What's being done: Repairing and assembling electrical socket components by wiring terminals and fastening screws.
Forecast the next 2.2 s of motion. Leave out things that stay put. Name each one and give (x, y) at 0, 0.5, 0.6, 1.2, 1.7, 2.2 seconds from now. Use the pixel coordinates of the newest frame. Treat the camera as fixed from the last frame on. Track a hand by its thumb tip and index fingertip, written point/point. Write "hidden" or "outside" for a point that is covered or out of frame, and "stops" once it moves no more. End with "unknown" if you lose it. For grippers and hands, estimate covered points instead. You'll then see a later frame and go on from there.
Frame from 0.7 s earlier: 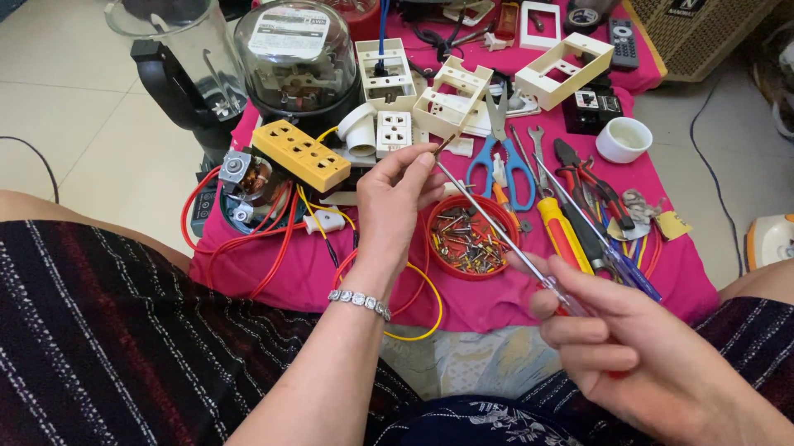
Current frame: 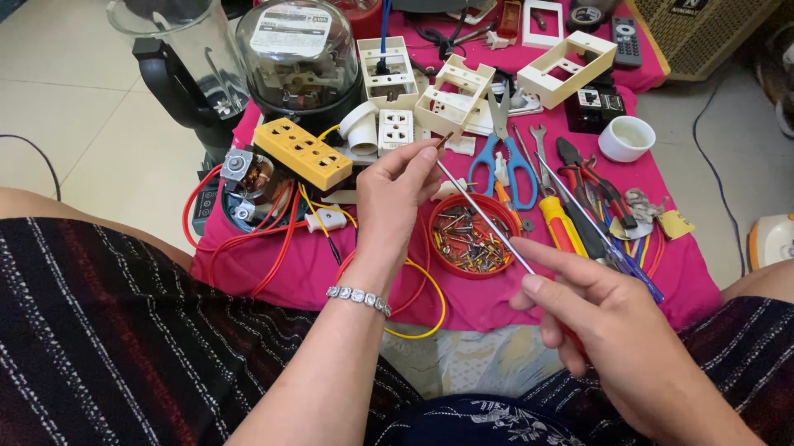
red-handled screwdriver: (524, 263) (521, 270) (522, 269) (509, 270) (507, 275) (511, 283)
right hand: (533, 281)/(511, 248) (557, 267)/(513, 256) (558, 267)/(523, 270) (524, 278)/(496, 251) (517, 281)/(491, 251) (532, 278)/(488, 255)

